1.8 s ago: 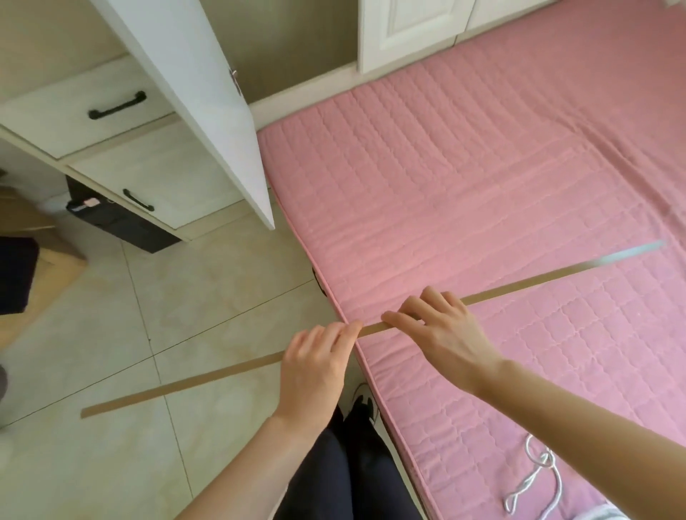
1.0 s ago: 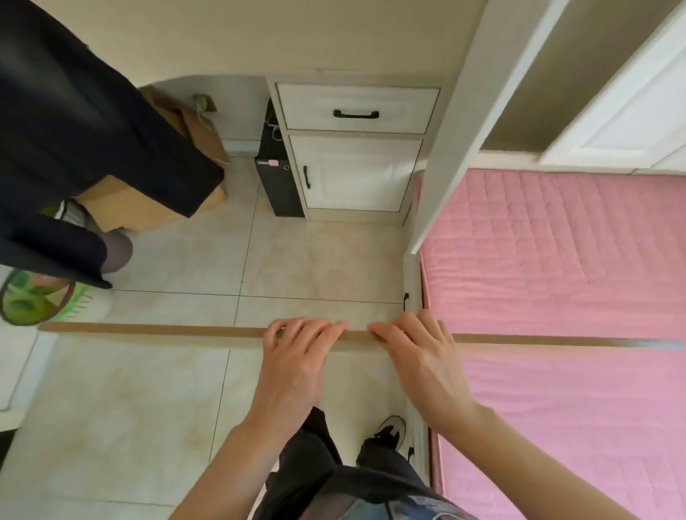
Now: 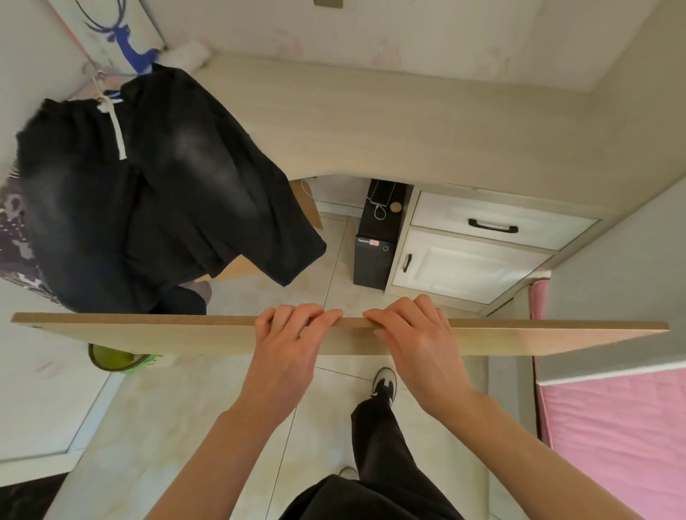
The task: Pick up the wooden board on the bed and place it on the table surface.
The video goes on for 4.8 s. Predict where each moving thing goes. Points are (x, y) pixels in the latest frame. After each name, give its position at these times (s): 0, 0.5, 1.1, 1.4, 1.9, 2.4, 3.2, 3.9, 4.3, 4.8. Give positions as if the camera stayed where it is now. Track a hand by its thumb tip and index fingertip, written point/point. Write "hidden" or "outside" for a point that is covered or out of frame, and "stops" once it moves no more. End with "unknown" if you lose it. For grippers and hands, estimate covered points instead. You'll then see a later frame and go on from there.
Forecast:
light wooden board: (348, 335) (395, 194) (428, 101) (422, 93) (423, 93) (426, 91) (416, 129) (409, 146) (407, 147) (409, 142)
left hand: (313, 331)/(332, 311) (364, 186)/(383, 157) (403, 77)/(422, 56) (401, 68)/(421, 50) (399, 71)/(418, 52) (407, 56)/(417, 45) (404, 123)/(397, 103) (400, 133)/(391, 120) (398, 133)/(391, 122) (383, 138)/(373, 128)
right hand: (381, 332)/(373, 313) (428, 173)/(417, 162) (461, 65)/(453, 58) (451, 57)/(444, 53) (444, 62)/(436, 54) (444, 51)/(439, 49) (424, 98)/(425, 74) (414, 118)/(415, 102) (423, 136)/(425, 119) (445, 150)/(453, 137)

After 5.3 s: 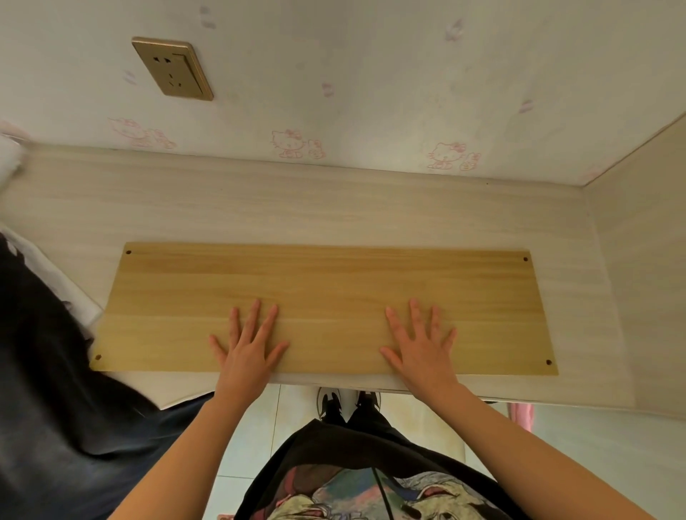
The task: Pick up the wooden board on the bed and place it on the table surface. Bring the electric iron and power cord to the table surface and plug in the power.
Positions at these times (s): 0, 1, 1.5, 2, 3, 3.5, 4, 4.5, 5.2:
left hand: (286, 342)/(273, 306) (279, 333)/(263, 305) (312, 363)/(298, 338) (320, 439)/(325, 410) outside outside outside outside outside
right hand: (381, 343)/(392, 309) (370, 344)/(383, 304) (388, 364)/(401, 330) (388, 477)/(409, 442) outside outside outside outside outside

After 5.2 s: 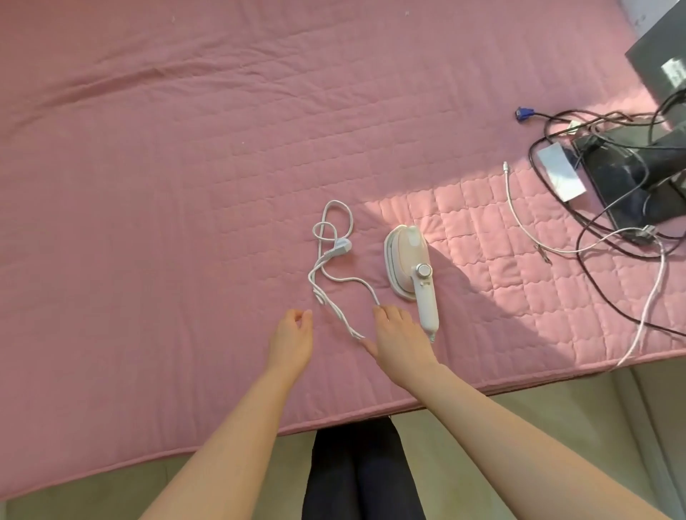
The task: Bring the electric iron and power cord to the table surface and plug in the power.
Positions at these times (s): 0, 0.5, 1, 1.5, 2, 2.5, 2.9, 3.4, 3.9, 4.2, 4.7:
small cream electric iron: (416, 268) (416, 268) (416, 268) (416, 268) (416, 268) (416, 268) (417, 269) (422, 266) (411, 265) (404, 264) (338, 271)
white power cord with plug: (327, 273) (327, 273) (329, 270) (318, 288) (319, 286) (345, 287) (370, 287) (381, 287) (360, 301) (324, 308) (202, 378)
white oval iron rest base: (394, 265) (394, 265) (394, 265) (394, 265) (394, 265) (394, 265) (394, 265) (392, 258) (379, 273) (351, 263) (234, 280)
left hand: (305, 312)/(303, 316) (315, 270)/(301, 264) (325, 268)/(316, 270) (315, 284)/(313, 276) (323, 271)/(324, 279) (349, 266)/(348, 271) (381, 269)/(379, 270) (389, 269)/(390, 270) (368, 275)/(370, 278) (332, 277)/(330, 276) (205, 313)/(190, 312)
right hand: (360, 335)/(375, 311) (340, 327)/(354, 274) (355, 311)/(353, 285) (360, 317)/(355, 312) (361, 297)/(365, 300) (401, 296)/(398, 282) (413, 295)/(437, 280) (418, 291)/(431, 285) (412, 286)/(426, 292) (405, 291)/(421, 296) (339, 333)/(382, 300)

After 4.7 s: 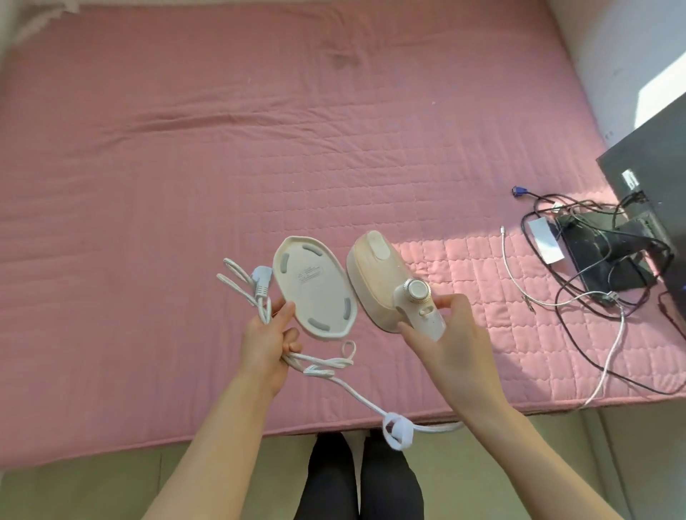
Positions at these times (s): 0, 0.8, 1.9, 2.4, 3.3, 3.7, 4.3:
small cream electric iron: (394, 287) (269, 430) hidden hidden hidden hidden outside
white power cord with plug: (289, 352) outside outside hidden hidden hidden outside
white oval iron rest base: (314, 286) outside outside hidden hidden outside outside
left hand: (295, 307)/(288, 304) outside unknown
right hand: (403, 323)/(431, 306) (315, 488)/(336, 434) unknown

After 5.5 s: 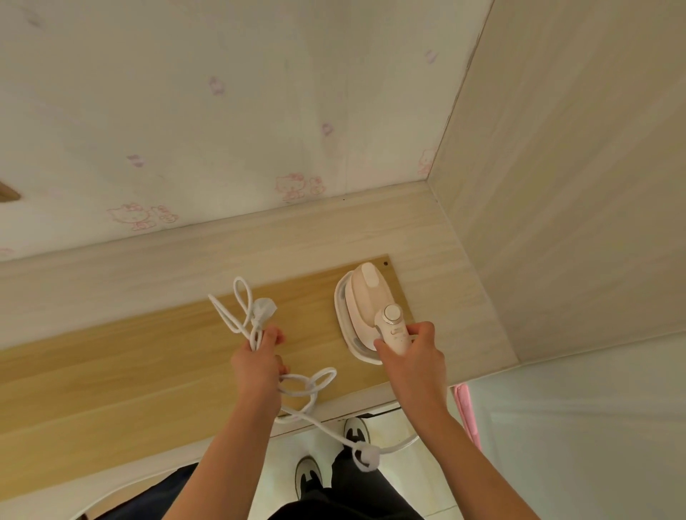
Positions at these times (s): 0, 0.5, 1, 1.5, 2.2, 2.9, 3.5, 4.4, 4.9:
small cream electric iron: (381, 308) (370, 312) (354, 312) (378, 307) stops
white power cord with plug: (281, 373) (248, 381) (208, 387) (178, 351) (80, 366) (82, 332) (70, 329) (105, 334) (63, 323)
left hand: (276, 328)/(282, 334) (218, 321)/(247, 333) (158, 328)/(204, 332) (124, 318)/(160, 311) (74, 336)/(90, 333) (27, 349)/(48, 367) (12, 349)/(34, 360) (97, 411)/(101, 345) outside
right hand: (377, 339)/(404, 331) (365, 346)/(392, 335) (343, 354)/(370, 331) (237, 356)/(253, 322) (196, 351)/(201, 387) (186, 321)/(197, 281) (124, 281)/(125, 292) (167, 278)/(162, 283) (169, 281)/(167, 289)

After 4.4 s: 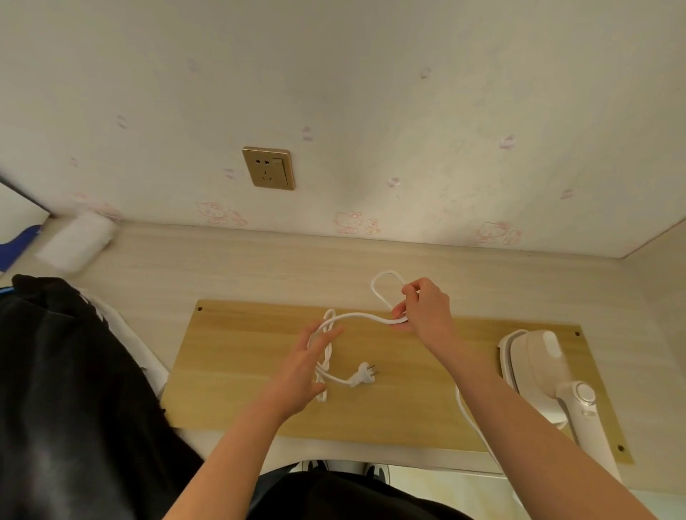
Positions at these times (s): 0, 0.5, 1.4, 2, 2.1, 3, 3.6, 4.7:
white power cord with plug: (348, 322) (339, 306) (269, 287) (267, 304) (267, 305) (296, 298) (296, 299) (326, 302)
left hand: (324, 385)/(347, 331) (295, 295)/(302, 288) (199, 205)/(213, 203) (226, 213)/(236, 211) (233, 211)/(238, 203) (257, 197)/(254, 185) (255, 188)/(256, 182) (251, 223)/(253, 217)
right hand: (411, 290)/(403, 293) (404, 293)/(399, 298) (319, 246)/(316, 246) (265, 198)/(268, 199) (268, 190)/(274, 195) (263, 192)/(267, 180) (259, 180)/(269, 174) (295, 221)/(302, 212)

